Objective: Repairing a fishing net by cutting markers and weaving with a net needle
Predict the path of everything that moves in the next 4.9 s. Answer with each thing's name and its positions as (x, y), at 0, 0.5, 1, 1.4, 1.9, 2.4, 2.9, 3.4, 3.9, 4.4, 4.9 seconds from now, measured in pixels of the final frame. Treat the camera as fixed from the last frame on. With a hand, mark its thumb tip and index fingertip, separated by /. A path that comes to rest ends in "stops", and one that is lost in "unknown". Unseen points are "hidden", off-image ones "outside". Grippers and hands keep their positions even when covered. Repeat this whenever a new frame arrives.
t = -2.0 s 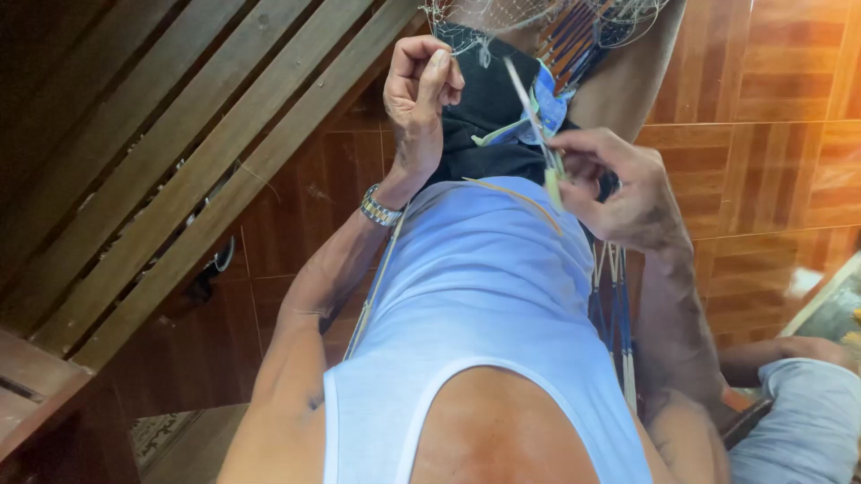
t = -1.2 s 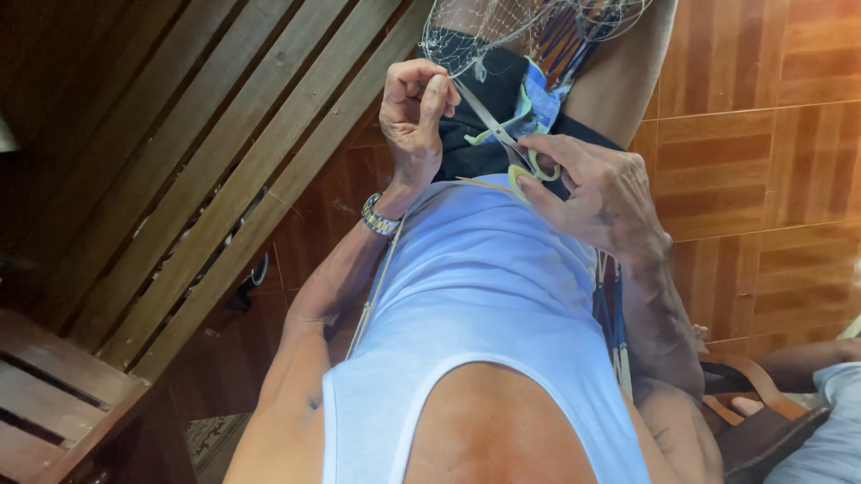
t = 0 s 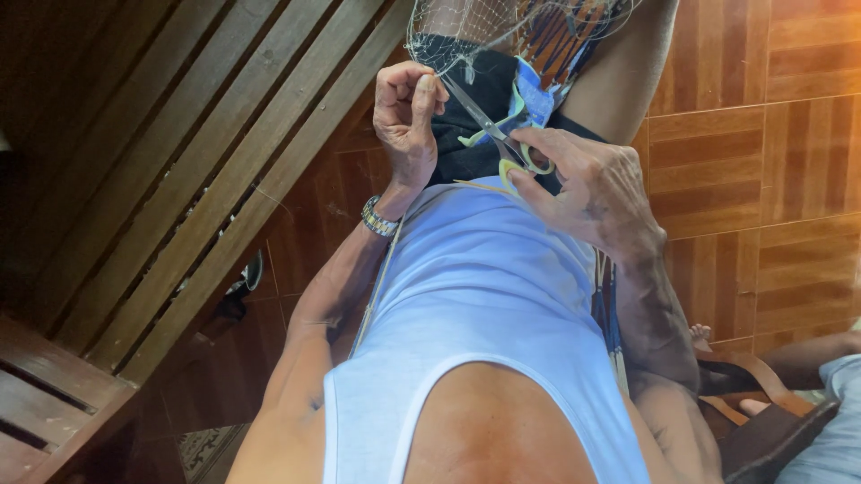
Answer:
scissors with pale green handles: (496, 133) (492, 130) (488, 127) (496, 115) (491, 121) (502, 123) stops
wooden net needle: (492, 188) (492, 188) (492, 188) (492, 188) (492, 188) (512, 185) (645, 136) (660, 100) (685, 155) (701, 173) (693, 117)
white fishing net: (495, 21) (494, 22) (499, 17) (485, 14) (489, 12) (504, 5) (543, 4) outside (570, 7) (597, 8) outside
left hand: (425, 81)/(429, 79) (425, 82)/(427, 78) (431, 79)/(431, 73) (405, 61)/(408, 55) (410, 53)/(410, 52) (394, 50)/(399, 53) (431, 44)/(435, 3) (457, 62)/(464, 61) (473, 78)/(482, 77) (504, 90)/(518, 89) (505, 81)/(527, 80)
right hand: (512, 168)/(511, 135) (508, 157)/(505, 124) (504, 154)/(505, 123) (514, 142)/(516, 110) (511, 140)/(514, 114) (495, 183)/(486, 179) (611, 121)/(585, 118) (664, 48)/(641, 23) (723, 119)/(719, 80) (747, 133)/(731, 117) (709, 75)/(690, 83)

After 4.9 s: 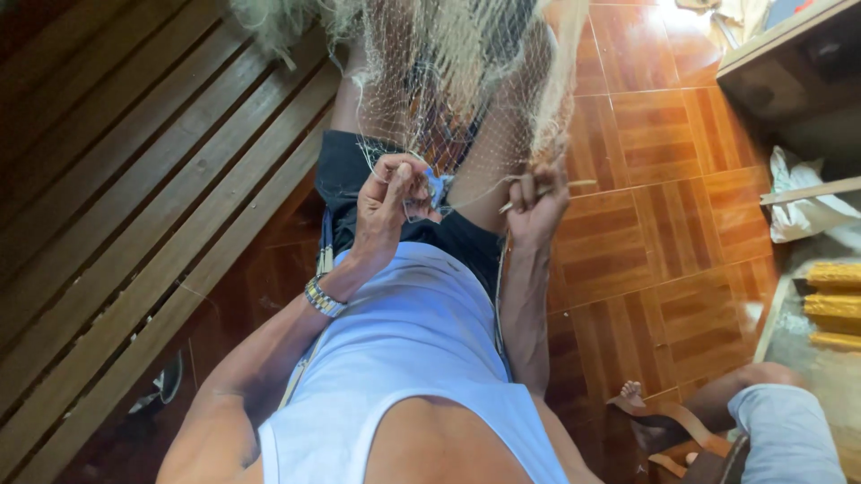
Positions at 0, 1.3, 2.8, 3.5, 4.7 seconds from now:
wooden net needle: (549, 190) (512, 215) (518, 246) (514, 244) (512, 242)
white fishing net: (457, 87) (440, 126) (442, 109) stops
left hand: (404, 169)/(421, 168) (339, 181)/(354, 182) (331, 188)/(349, 192) (328, 187)/(344, 194) (326, 185)/(340, 193)
right hand: (557, 162)/(544, 168) (495, 192)/(481, 182) (524, 214)/(505, 202) (520, 212)/(502, 201) (515, 209)/(496, 201)

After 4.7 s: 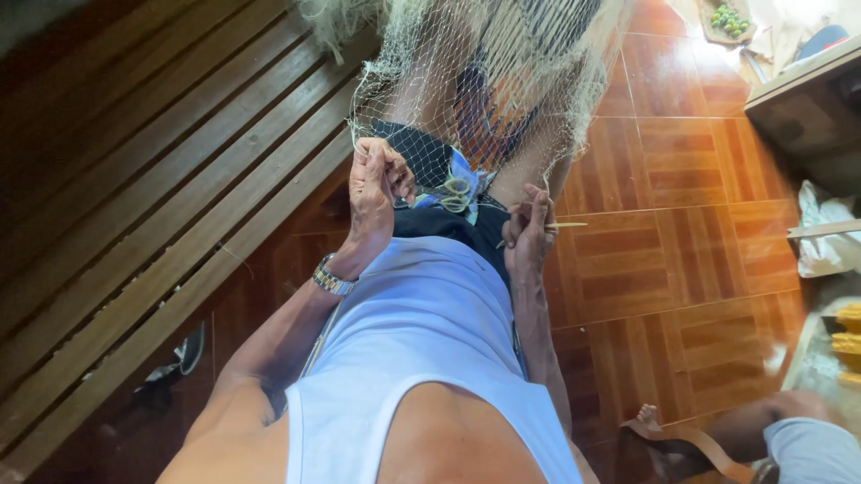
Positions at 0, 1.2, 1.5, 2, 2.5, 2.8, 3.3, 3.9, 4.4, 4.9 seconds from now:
scissors with pale green handles: (445, 194) (445, 194) (445, 194) (445, 194) (445, 194) (440, 196) (437, 195) (448, 189) (482, 231) (493, 225)
wooden net needle: (541, 227) (540, 217) (535, 216) (442, 217) (420, 217) stops
white fishing net: (484, 83) (473, 87) (473, 94) (473, 97) (473, 96) (477, 103) (472, 101) (466, 103) stops
left hand: (374, 148)/(386, 157) (370, 150)/(386, 160) (368, 152)/(384, 160) (352, 147)/(373, 154) (359, 151)/(377, 158) (362, 152)/(379, 158) (359, 152)/(377, 158) (349, 152)/(366, 159) stops
right hand: (545, 195)/(527, 188) (544, 184)/(524, 177) (541, 188)/(521, 173) (430, 225)/(435, 192) (434, 207)/(423, 196) (454, 199)/(449, 186) (447, 206)/(445, 177) (457, 214)/(465, 178) (499, 262)/(493, 228) (504, 254)/(491, 222)

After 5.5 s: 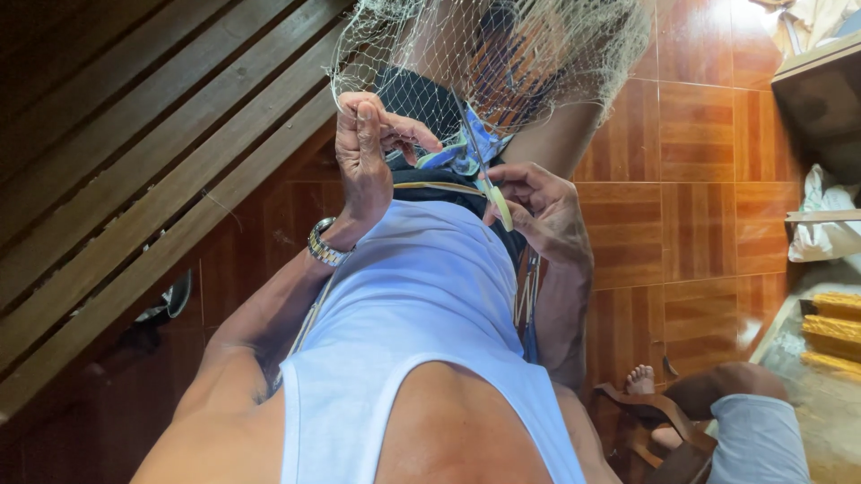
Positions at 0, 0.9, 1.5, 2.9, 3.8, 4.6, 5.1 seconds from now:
scissors with pale green handles: (484, 175) (478, 166) (475, 175) (472, 167) (492, 184) (465, 194) (457, 181)
right hand: (491, 206)/(483, 172) (489, 195)/(483, 166) (488, 211)/(477, 184) (489, 196)/(462, 179) (512, 224)/(482, 200) (477, 233)/(467, 205) (483, 216)/(449, 207)

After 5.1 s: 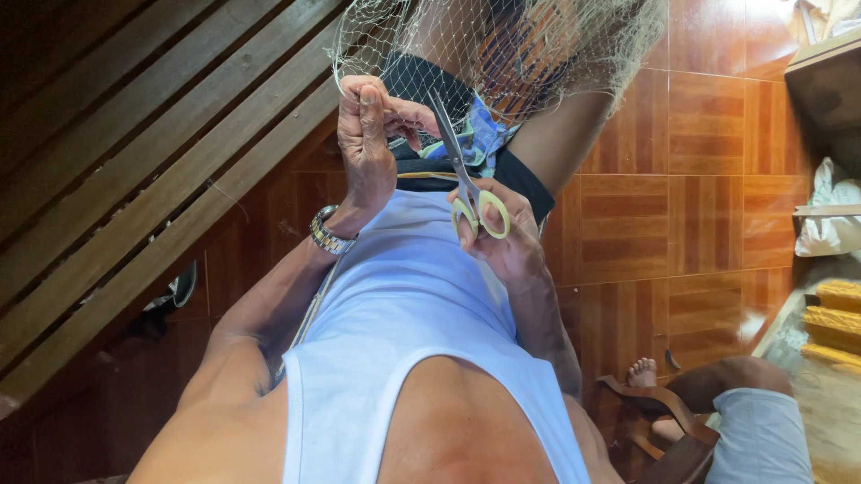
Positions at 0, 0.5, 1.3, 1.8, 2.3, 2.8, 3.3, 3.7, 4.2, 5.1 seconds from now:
scissors with pale green handles: (461, 172) (470, 169) (470, 163) (467, 160) (479, 193) (488, 193) (506, 156) (502, 138) (499, 130) (513, 128)
white fishing net: (506, 54) (502, 55) (499, 57) (502, 58) (496, 53) (496, 39) stops
left hand: (367, 94)/(384, 104) (363, 95)/(383, 104) (363, 97)/(382, 106) (366, 97)/(385, 108) (351, 84)/(371, 99) (340, 74)/(364, 87) (352, 90)/(373, 101) stops
right hand: (488, 208)/(453, 198) (500, 199)/(457, 197) (497, 194)/(456, 189) (493, 190)/(453, 184) (500, 233)/(470, 211) (502, 225)/(499, 199) (517, 189)/(530, 157) (514, 169)/(530, 136) (510, 161)/(524, 132) (531, 163)/(549, 129)

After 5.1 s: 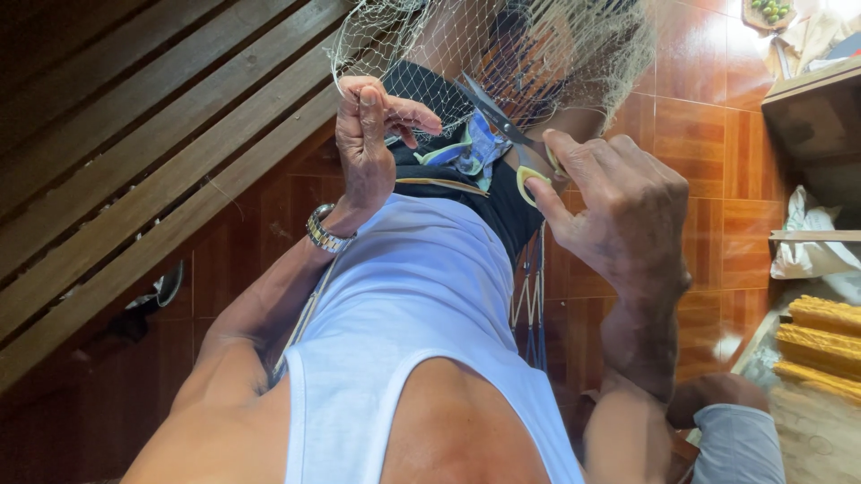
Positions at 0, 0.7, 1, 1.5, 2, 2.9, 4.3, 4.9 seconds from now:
scissors with pale green handles: (517, 137) (509, 134) (509, 136) (508, 137) (515, 139) (505, 132) (510, 177) (453, 153)
left hand: (364, 96)/(384, 104) (365, 99)/(382, 105) (366, 98)/(383, 107) (366, 97)/(383, 104) (366, 99)/(385, 109) (367, 100)/(384, 106) (340, 72)/(362, 85) (345, 61)/(364, 75)
right hand: (532, 171)/(551, 140) (531, 172)/(544, 137) (527, 172)/(545, 143) (525, 175)/(543, 142) (531, 175)/(553, 152) (522, 166)/(549, 157) (533, 212)/(539, 180) (463, 170)/(462, 140)

